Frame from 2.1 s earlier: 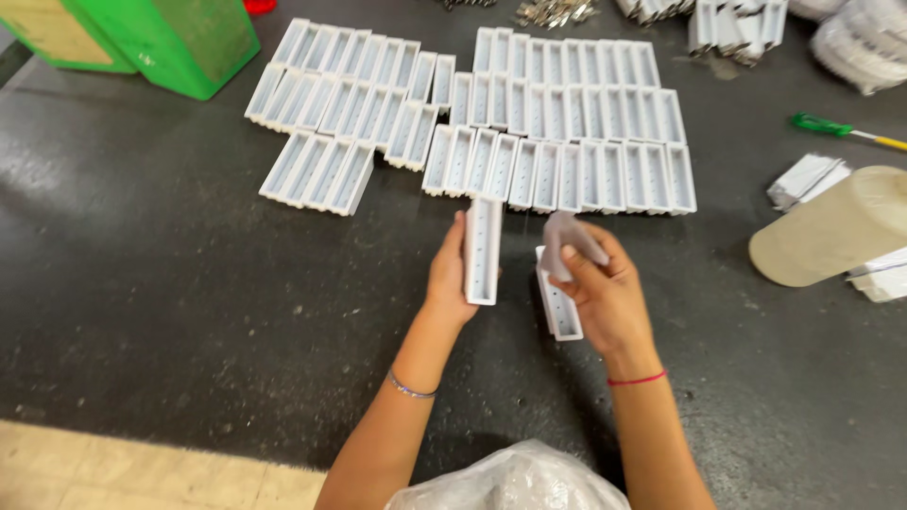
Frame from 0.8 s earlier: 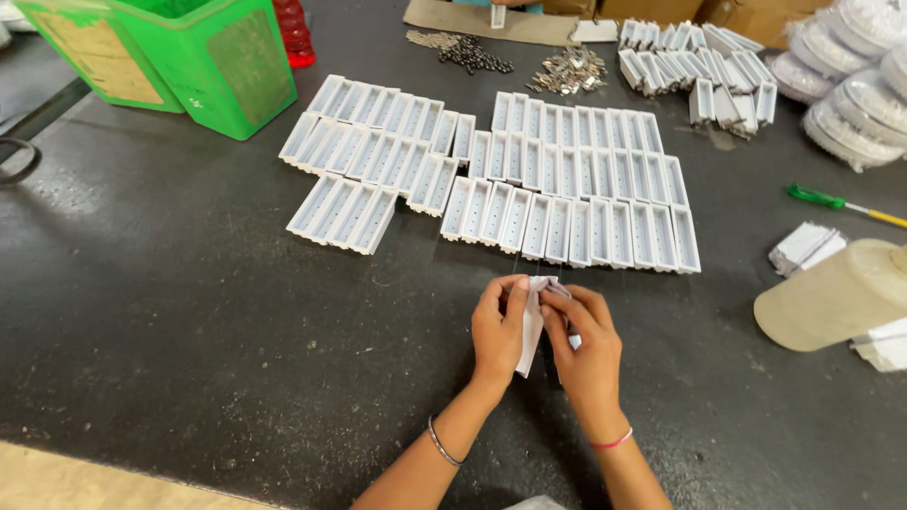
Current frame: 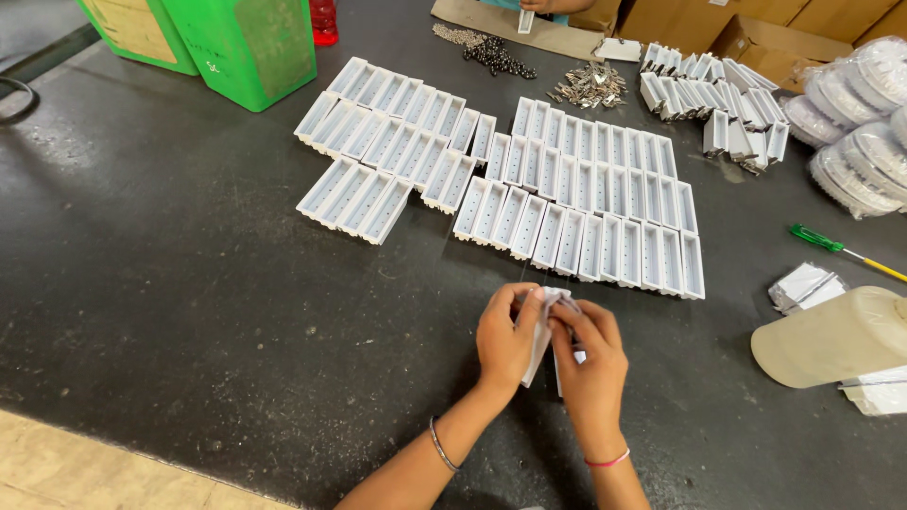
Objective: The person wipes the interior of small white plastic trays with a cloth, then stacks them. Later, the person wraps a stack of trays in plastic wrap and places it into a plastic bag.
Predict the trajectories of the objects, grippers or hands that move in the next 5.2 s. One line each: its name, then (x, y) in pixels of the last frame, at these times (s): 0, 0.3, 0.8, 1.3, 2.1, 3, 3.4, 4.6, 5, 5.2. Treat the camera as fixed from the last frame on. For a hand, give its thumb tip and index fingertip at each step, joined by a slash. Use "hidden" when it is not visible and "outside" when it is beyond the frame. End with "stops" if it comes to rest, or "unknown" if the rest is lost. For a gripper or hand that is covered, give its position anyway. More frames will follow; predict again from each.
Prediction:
white plastic tray: (540, 337) (518, 297) (491, 264) (532, 282) (637, 325) (682, 346) (686, 349) (647, 323) (656, 332) (647, 332)
small grey cloth: (558, 305) (518, 323) (543, 313) (587, 320) (710, 313) (755, 325) (743, 327) (725, 312) (716, 309) (707, 313)
left hand: (536, 293)/(533, 292) (506, 263)/(508, 265) (469, 229)/(481, 231) (508, 245)/(525, 248) (635, 288)/(647, 286) (683, 311)/(690, 306) (690, 312)/(694, 313) (638, 288)/(655, 293) (656, 298)/(664, 296) (649, 301)/(655, 298)
right hand: (554, 322)/(559, 306) (518, 341)/(516, 323) (545, 328)/(541, 312) (587, 334)/(584, 316) (709, 322)/(710, 305) (749, 338)/(750, 321) (740, 340)/(742, 325) (724, 321)/(725, 305) (707, 322)/(715, 304) (695, 325)/(701, 308)

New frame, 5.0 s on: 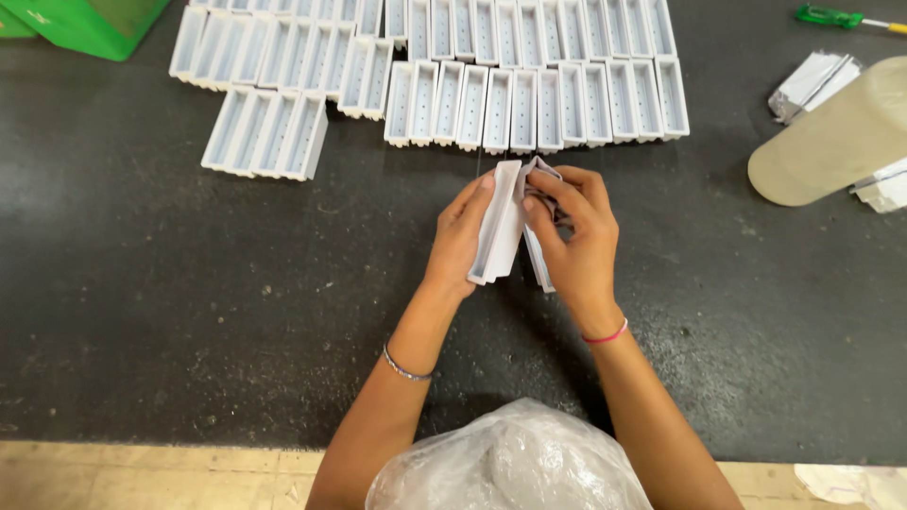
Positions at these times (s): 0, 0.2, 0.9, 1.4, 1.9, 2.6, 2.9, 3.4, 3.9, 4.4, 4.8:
white plastic tray: (499, 222) (497, 222) (455, 205) (489, 217) (425, 190) (436, 198) (438, 203) (454, 216) (466, 212) (480, 226) (423, 168)
small grey cloth: (539, 181) (528, 190) (517, 217) (513, 199) (472, 294) (514, 221) (531, 212) (539, 213) (486, 244) (525, 220) (471, 263)
left hand: (485, 182)/(506, 173) (481, 187)/(499, 177) (431, 174)/(459, 159) (474, 189)/(474, 165) (396, 170)/(410, 150) (406, 173)/(440, 169) (421, 171)/(455, 176) (457, 197)/(487, 192) (473, 202)/(504, 191) (488, 214)/(510, 215) (382, 163)/(391, 155)
right hand: (531, 202)/(536, 174) (518, 210)/(519, 186) (523, 234)/(519, 209) (507, 223)/(504, 199) (488, 309)/(466, 295) (517, 235)/(513, 210) (536, 226)/(534, 199) (542, 227)/(545, 201) (491, 266)/(483, 242) (521, 247)/(518, 221) (481, 282)/(467, 259)

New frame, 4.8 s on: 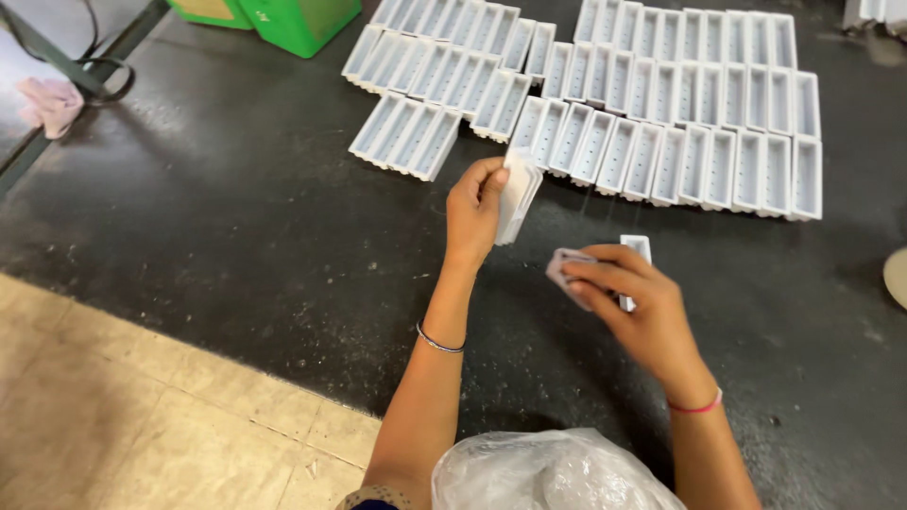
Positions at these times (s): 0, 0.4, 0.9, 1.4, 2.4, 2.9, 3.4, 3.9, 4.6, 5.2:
white plastic tray: (517, 195) (476, 190) (466, 185) (456, 156) (438, 146) (425, 141) stops
white plastic tray: (635, 266) (635, 266) (635, 266) (635, 266) (635, 266) (704, 328) (634, 268) (563, 239) (569, 253) (518, 234)
small grey cloth: (568, 272) (586, 258) (595, 254) (597, 256) (758, 261) (862, 268) (757, 251) (659, 233) (600, 226) (561, 172)
left hand: (503, 175)/(513, 170) (458, 208)/(465, 213) (453, 208)/(427, 188) (451, 186)/(428, 182) (459, 169)/(424, 180) (701, 330)/(653, 296) (626, 263)/(613, 250) (536, 206)/(580, 212) (563, 221)/(584, 213) (526, 204)/(546, 191)
right hand: (573, 291)/(565, 267) (591, 271)/(587, 247) (599, 264)/(599, 241) (600, 267)/(599, 244) (762, 265)/(776, 242) (868, 268)/(890, 245) (763, 253)/(775, 231) (664, 235)/(673, 213) (595, 247)/(596, 224) (567, 189)/(565, 167)

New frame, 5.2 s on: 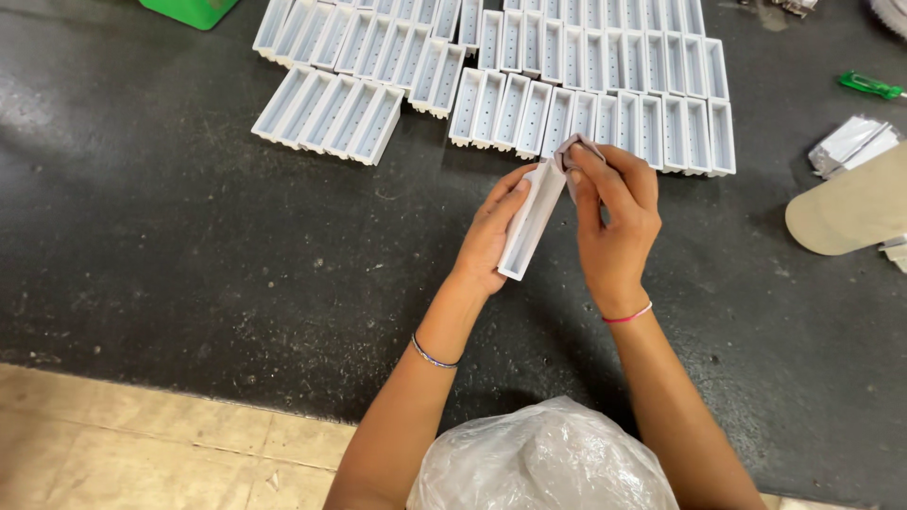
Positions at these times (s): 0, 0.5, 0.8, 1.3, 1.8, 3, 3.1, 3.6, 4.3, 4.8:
white plastic tray: (531, 220) (518, 219) (510, 205) (490, 203) (490, 206) (509, 221) (509, 222) (510, 223) (506, 205) (506, 206)
small grey cloth: (574, 156) (499, 211) (477, 257) (510, 269) (470, 277) (522, 152) (500, 176) (597, 157) (595, 193) (613, 193)
left hand: (524, 187)/(539, 173) (496, 187)/(510, 167) (489, 185)/(500, 167) (463, 183)/(472, 167) (465, 175)/(480, 153) (493, 187)/(509, 167) (493, 186)/(508, 163) (494, 185)/(516, 169) (486, 157)/(531, 160) (524, 173)/(541, 175)
right hand: (579, 172)/(580, 150) (516, 235)/(502, 215) (494, 276)/(475, 257) (518, 293)/(511, 276) (488, 303)/(470, 284) (528, 180)/(520, 154) (519, 200)/(502, 175) (596, 154)/(599, 131) (599, 195)/(603, 178) (616, 193)/(621, 174)

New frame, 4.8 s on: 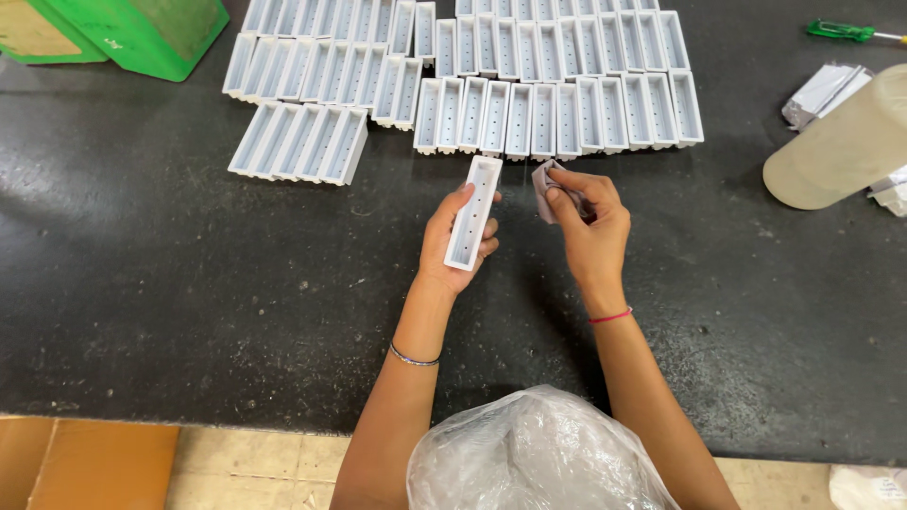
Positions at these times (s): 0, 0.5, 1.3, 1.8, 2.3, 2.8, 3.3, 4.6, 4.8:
white plastic tray: (473, 213) (501, 228) (473, 225) (444, 216) (422, 214) (435, 213) (461, 206) (466, 183) (490, 180)
small grey cloth: (550, 191) (539, 183) (491, 203) (471, 265) (422, 231) (498, 225) (533, 198) (546, 206) (538, 214)
left hand: (466, 184)/(486, 183) (489, 191)/(518, 204) (459, 192)/(491, 178) (419, 180)/(446, 160) (402, 180)/(430, 157) (409, 179)/(441, 160) (436, 172)/(472, 172) (444, 175)/(424, 171) (476, 182)/(451, 161)
right hand: (552, 191)/(554, 172) (536, 201)/(540, 175) (495, 224)/(485, 202) (481, 279)/(470, 259) (431, 246)/(412, 225) (506, 233)/(501, 212) (539, 202)/(537, 181) (555, 203)/(550, 186) (550, 204)/(541, 186)

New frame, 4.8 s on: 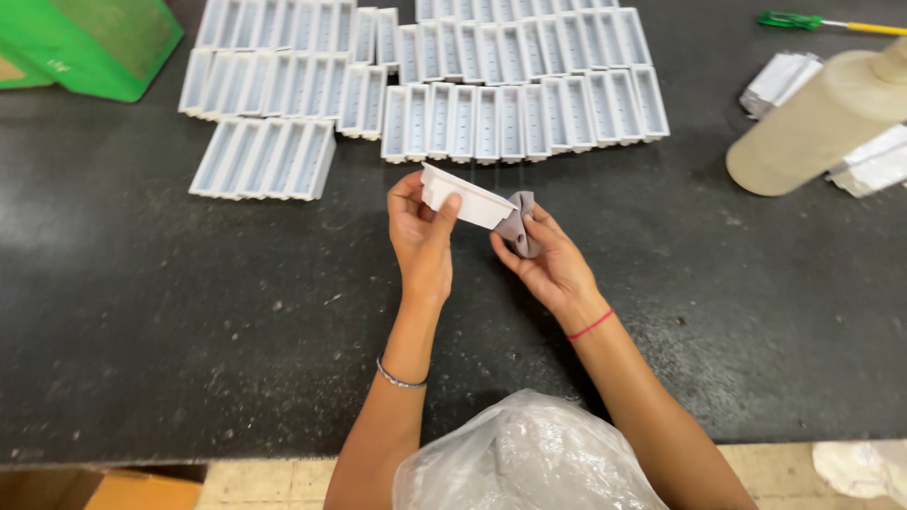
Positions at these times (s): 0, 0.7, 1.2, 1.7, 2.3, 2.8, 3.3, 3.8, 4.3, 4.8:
white plastic tray: (468, 197) (551, 222) (534, 235) (512, 231) (487, 230) (477, 230) (476, 231) (472, 222) (470, 222) (470, 208)
small grey cloth: (519, 225) (582, 199) (574, 191) (554, 195) (488, 266) (470, 269) (505, 262) (465, 204) (459, 299) (537, 187)
left hand: (454, 201)/(427, 180) (557, 287)/(535, 232) (529, 222)/(526, 203) (501, 211)/(515, 187) (467, 214)/(487, 193) (455, 215)/(477, 193) (455, 216)/(479, 194) (455, 203)/(474, 184) (449, 198)/(473, 176) (453, 188)/(477, 171)
right hand: (529, 216)/(519, 197) (592, 193)/(588, 179) (583, 191)/(582, 174) (552, 203)/(560, 177) (492, 276)/(484, 251) (471, 279)/(464, 257) (514, 272)/(506, 248) (470, 215)/(463, 194) (475, 310)/(451, 291) (542, 188)/(541, 164)

